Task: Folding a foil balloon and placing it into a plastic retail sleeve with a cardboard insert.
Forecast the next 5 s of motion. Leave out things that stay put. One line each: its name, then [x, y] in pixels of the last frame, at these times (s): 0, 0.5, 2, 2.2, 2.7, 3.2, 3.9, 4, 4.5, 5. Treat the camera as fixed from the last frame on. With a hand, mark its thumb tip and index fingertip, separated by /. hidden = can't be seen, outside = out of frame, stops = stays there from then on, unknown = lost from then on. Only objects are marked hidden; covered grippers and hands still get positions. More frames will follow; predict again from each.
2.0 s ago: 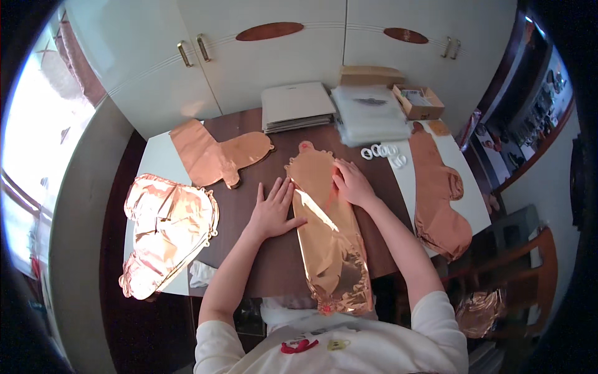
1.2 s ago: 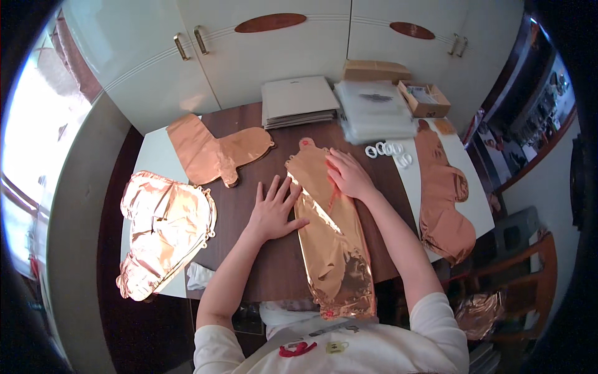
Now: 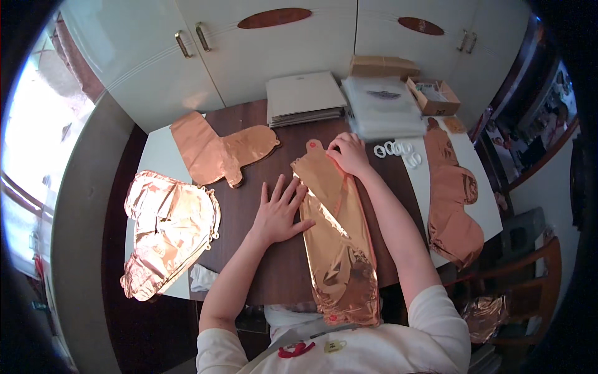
left hand: [313, 222]/[303, 184] [312, 221]/[302, 184] [306, 211]/[288, 169] [302, 204]/[286, 164] [317, 257]/[308, 206] [307, 222]/[292, 170] unknown
right hand: [326, 154]/[331, 151] [340, 245]/[331, 229] [339, 255]/[328, 241] [339, 254]/[327, 239] [340, 254]/[329, 240] [340, 252]/[330, 238] [324, 279]/[308, 266] [325, 284]/[308, 273] [325, 286]/[310, 275] [355, 219]/[346, 205]

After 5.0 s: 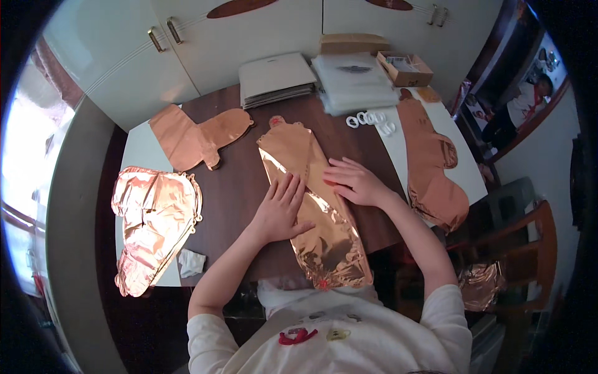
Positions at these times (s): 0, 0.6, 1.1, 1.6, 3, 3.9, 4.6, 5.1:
left hand: [313, 222]/[300, 180] [315, 227]/[308, 185] [316, 228]/[311, 186] [316, 228]/[312, 188] [314, 228]/[310, 187] [339, 197]/[327, 174] [305, 129]/[292, 122] [253, 100]/[255, 97]

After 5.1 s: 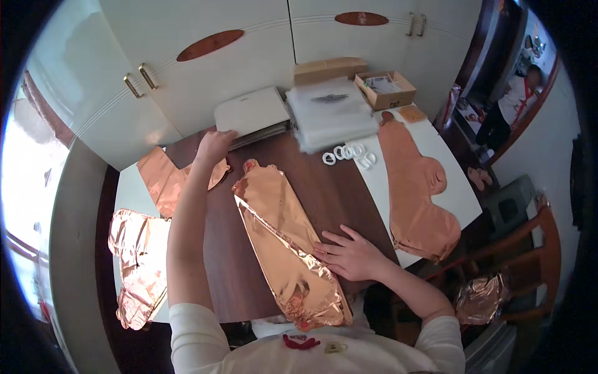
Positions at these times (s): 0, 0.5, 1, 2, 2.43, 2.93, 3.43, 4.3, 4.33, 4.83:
long folded rose-gold foil balloon: [288, 245] [288, 247] [289, 247] [294, 267] [295, 269] [295, 266] [300, 277] [300, 282] stops
printed cardboard insert with grey back: [251, 112] [249, 114] [250, 112] [275, 226] [278, 228] [278, 224] [281, 236] [282, 240] stops
left hand: [229, 142]/[231, 139] [226, 141]/[227, 132] [224, 142]/[224, 139] [250, 275]/[252, 269] [257, 276]/[256, 268] [270, 283]/[267, 259] [277, 302]/[268, 273] [278, 321]/[268, 276] [277, 322]/[269, 276] [275, 311]/[271, 283]
right hand: [327, 267]/[316, 254] [328, 267]/[314, 254] [328, 266]/[315, 254] [334, 262]/[323, 250] [330, 249]/[318, 236] [326, 246]/[312, 236] [333, 263]/[315, 252] [340, 280]/[321, 257] [341, 281]/[321, 257] [344, 296]/[321, 270]

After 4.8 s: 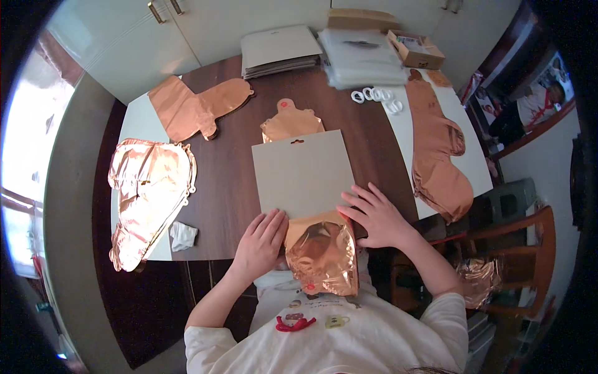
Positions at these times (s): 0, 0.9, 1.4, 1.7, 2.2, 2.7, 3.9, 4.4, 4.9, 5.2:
long folded rose-gold foil balloon: [316, 224] [316, 226] [302, 165] [302, 165] [302, 174] stops
printed cardboard insert with grey back: [305, 174] [304, 173] [300, 173] [300, 173] [302, 184] [303, 185] [301, 194] stops
left hand: [284, 250]/[285, 216] [285, 234]/[290, 217] [285, 204]/[279, 201] [283, 199]/[276, 199] [284, 210]/[277, 208] [281, 209]/[275, 210] unknown
right hand: [358, 241]/[340, 207] [349, 217]/[341, 202] [336, 192]/[341, 173] [335, 188]/[338, 167] [336, 200]/[335, 185] [336, 199]/[334, 187] [334, 221]/[343, 184] [336, 215]/[343, 184] [332, 192]/[340, 163] [321, 174]/[327, 147]

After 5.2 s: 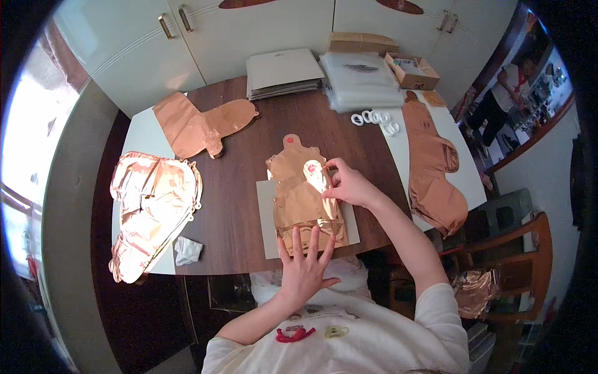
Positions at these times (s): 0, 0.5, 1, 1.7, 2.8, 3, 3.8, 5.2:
printed cardboard insert with grey back: [305, 211] [305, 211] [305, 211] [305, 211] [307, 212] [307, 212] [333, 112] [321, 257]
right hand: [323, 194]/[327, 168] [327, 174]/[326, 157] [318, 239]/[314, 204] [315, 186]/[316, 151] [328, 193]/[333, 160] [324, 174]/[332, 161] [383, 112]/[382, 109] [365, 286]/[363, 285]

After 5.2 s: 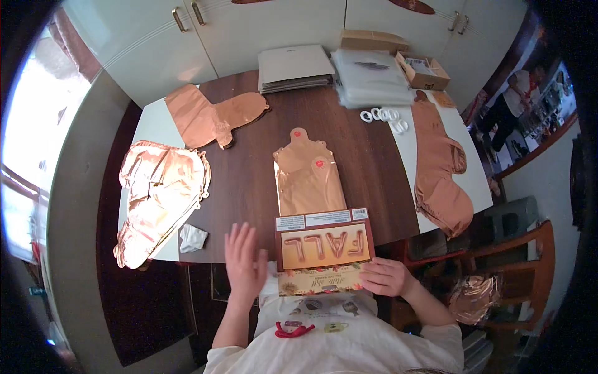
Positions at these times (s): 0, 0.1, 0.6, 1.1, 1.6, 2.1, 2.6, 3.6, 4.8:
long folded rose-gold foil balloon: [308, 183] [308, 183] [308, 183] [307, 177] [304, 167] [305, 165] [305, 163] [303, 164] [314, 217]
printed cardboard insert with grey back: [324, 251] [326, 247] [323, 244] [321, 234] [320, 225] [320, 221] [320, 224] [319, 230] [320, 240]
left hand: [261, 252]/[254, 231] [313, 263]/[307, 232] [340, 262]/[339, 228] unknown
right hand: [367, 283]/[364, 281] [366, 280]/[363, 277] [343, 180]/[338, 153] [328, 169]/[323, 151] [329, 170]/[324, 152] [320, 163]/[321, 139] [318, 163]/[328, 147] [324, 182]/[325, 143] [332, 209]/[324, 204]

